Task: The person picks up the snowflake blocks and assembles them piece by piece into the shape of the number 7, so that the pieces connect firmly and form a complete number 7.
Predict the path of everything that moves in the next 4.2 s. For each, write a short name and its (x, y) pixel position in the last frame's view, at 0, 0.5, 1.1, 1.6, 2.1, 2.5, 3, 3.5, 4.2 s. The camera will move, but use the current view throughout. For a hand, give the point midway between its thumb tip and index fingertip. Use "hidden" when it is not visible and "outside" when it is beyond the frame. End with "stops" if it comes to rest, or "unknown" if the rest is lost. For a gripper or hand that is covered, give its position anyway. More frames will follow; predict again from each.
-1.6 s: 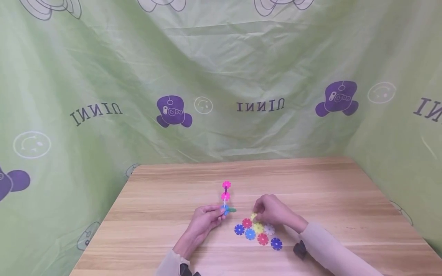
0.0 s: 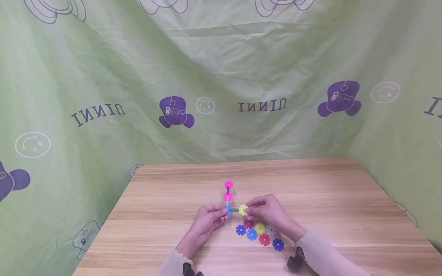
white snowflake block: (271, 231) (271, 231) (271, 231) (271, 231) (271, 231) (271, 231) (269, 228) (270, 227) (261, 211)
right hand: (246, 211) (245, 211) (243, 209) (243, 209) (245, 211) (259, 213) (269, 231) (271, 231) (264, 213)

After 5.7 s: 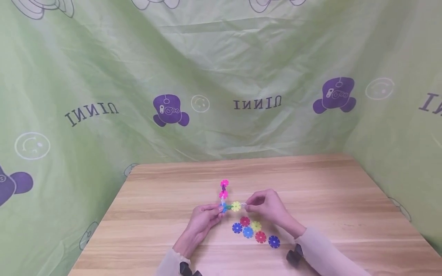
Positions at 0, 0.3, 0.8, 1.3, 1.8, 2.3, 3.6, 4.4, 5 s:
multicolored snowflake block assembly: (224, 206) (225, 206) (225, 208) (225, 208) (224, 203) (219, 198) (211, 196) stops
yellow snowflake block: (236, 206) (236, 206) (237, 208) (237, 208) (237, 204) (232, 200) (224, 200) stops
white snowflake block: (244, 205) (244, 204) (243, 206) (244, 206) (244, 203) (239, 202) (230, 202) stops
yellow snowflake block: (256, 226) (256, 226) (256, 226) (256, 226) (256, 226) (256, 226) (254, 224) (253, 217) (244, 207)
right hand: (246, 208) (246, 208) (246, 210) (247, 210) (246, 207) (241, 204) (255, 228) (254, 218) (245, 207)

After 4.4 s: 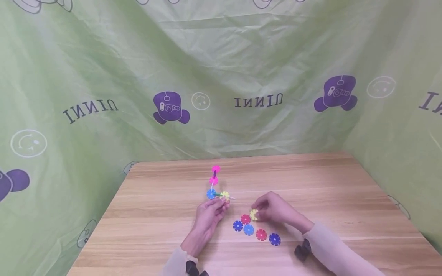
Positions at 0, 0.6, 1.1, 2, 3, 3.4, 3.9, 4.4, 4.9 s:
multicolored snowflake block assembly: (212, 194) (213, 193) (213, 193) (212, 196) (210, 193) (214, 191) (203, 191) (198, 193) (198, 193)
yellow snowflake block: (225, 196) (226, 195) (226, 196) (225, 197) (223, 196) (226, 195) (215, 194) (210, 194) (211, 195)
white snowflake block: (232, 199) (233, 198) (233, 199) (232, 199) (230, 198) (233, 198) (222, 196) (218, 197) (218, 197)
yellow snowflake block: (254, 215) (245, 205) (241, 202) (239, 202) (237, 200) (239, 200) (228, 198) (224, 198) (224, 198)
right hand: (255, 216) (246, 204) (245, 204) (243, 202) (242, 203) (243, 203) (238, 208) (244, 223) (246, 223)

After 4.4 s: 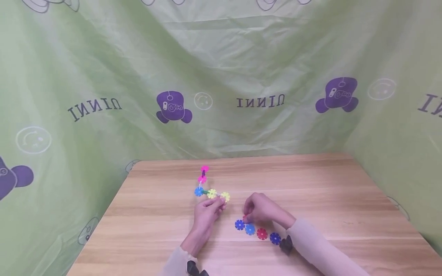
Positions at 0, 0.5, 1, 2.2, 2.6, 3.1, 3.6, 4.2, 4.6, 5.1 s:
yellow snowflake block: (211, 193) (213, 194) (215, 194) (220, 196) (218, 197) (220, 198) (215, 198) (210, 197) stops
yellow snowflake block: (225, 197) (226, 197) (228, 197) (234, 199) (232, 199) (233, 202) (229, 201) (224, 198) stops
red snowflake block: (247, 219) (248, 218) (250, 213) (241, 201) (239, 201) (241, 203) (236, 203) (232, 201) stops
left hand: (225, 200) (225, 200) (227, 201) (233, 202) (232, 204) (234, 205) (229, 204) stops
right hand: (244, 222) (247, 222) (249, 218) (243, 205) (240, 206) (241, 207) (239, 207) (239, 227) (240, 227) (243, 220)

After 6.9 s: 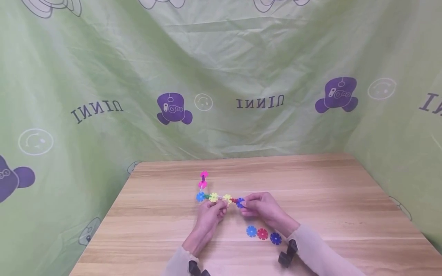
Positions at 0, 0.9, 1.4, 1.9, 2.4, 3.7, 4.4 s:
yellow snowflake block: (213, 197) (212, 194) (207, 196) (205, 196) (205, 196) (211, 190) (212, 192)
white snowflake block: (220, 198) (218, 195) (213, 196) (211, 197) (211, 197) (217, 192) (218, 193)
yellow snowflake block: (227, 199) (224, 197) (219, 198) (217, 198) (218, 197) (223, 192) (225, 194)
red snowflake block: (233, 200) (231, 198) (226, 200) (224, 199) (224, 199) (230, 194) (232, 195)
dark blue snowflake block: (240, 202) (238, 200) (233, 202) (231, 202) (231, 201) (238, 195) (239, 197)
light blue snowflake block: (251, 231) (251, 231) (251, 231) (250, 232) (249, 228) (245, 199) (246, 199)
left hand: (228, 204) (237, 204) (231, 205) (229, 205) (229, 205) (236, 198) (237, 200)
right hand: (243, 205) (240, 204) (250, 214) (252, 237) (250, 231) (248, 203) (247, 203)

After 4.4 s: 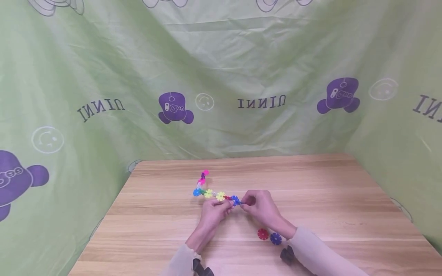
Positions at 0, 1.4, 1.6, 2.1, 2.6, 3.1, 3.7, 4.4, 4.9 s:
red snowflake block: (263, 234) (262, 234) (262, 235) (262, 235) (251, 214) (248, 207) stops
right hand: (242, 207) (263, 240) (263, 241) (263, 240) (254, 216) (252, 208) (250, 208) stops

